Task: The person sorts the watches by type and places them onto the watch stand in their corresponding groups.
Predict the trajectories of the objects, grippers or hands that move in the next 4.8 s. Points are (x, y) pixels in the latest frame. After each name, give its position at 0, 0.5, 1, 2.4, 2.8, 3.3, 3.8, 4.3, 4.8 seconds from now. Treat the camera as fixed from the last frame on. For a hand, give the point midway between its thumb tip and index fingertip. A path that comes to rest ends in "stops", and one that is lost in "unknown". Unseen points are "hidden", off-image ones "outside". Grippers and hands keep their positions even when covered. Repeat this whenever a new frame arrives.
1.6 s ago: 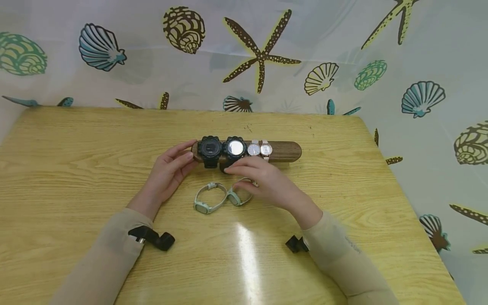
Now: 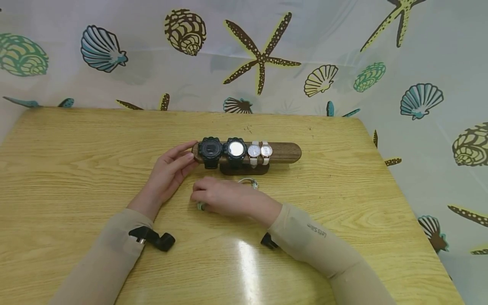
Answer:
mint green square watch: (201, 205) (202, 205) (207, 193) (296, 150) (295, 151) (291, 152) (284, 152) stops
right hand: (191, 199) (191, 200) (196, 189) (277, 142) (277, 149) (273, 151) (266, 152) stops

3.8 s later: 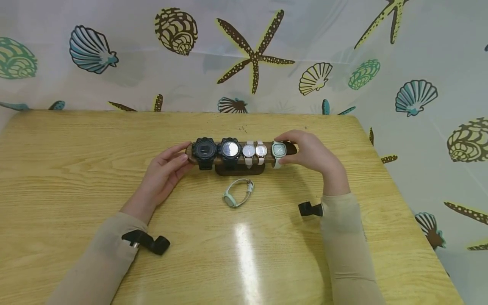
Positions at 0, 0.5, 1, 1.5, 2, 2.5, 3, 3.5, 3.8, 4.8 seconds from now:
mint green square watch: (237, 195) (237, 195) (237, 195) (237, 195) (232, 199) (229, 204) (240, 193) (301, 147) (307, 145) (297, 150)
right hand: (261, 151) (258, 151) (258, 151) (228, 180) (220, 193) (219, 198) (226, 188) (280, 149) (284, 147) (274, 150)

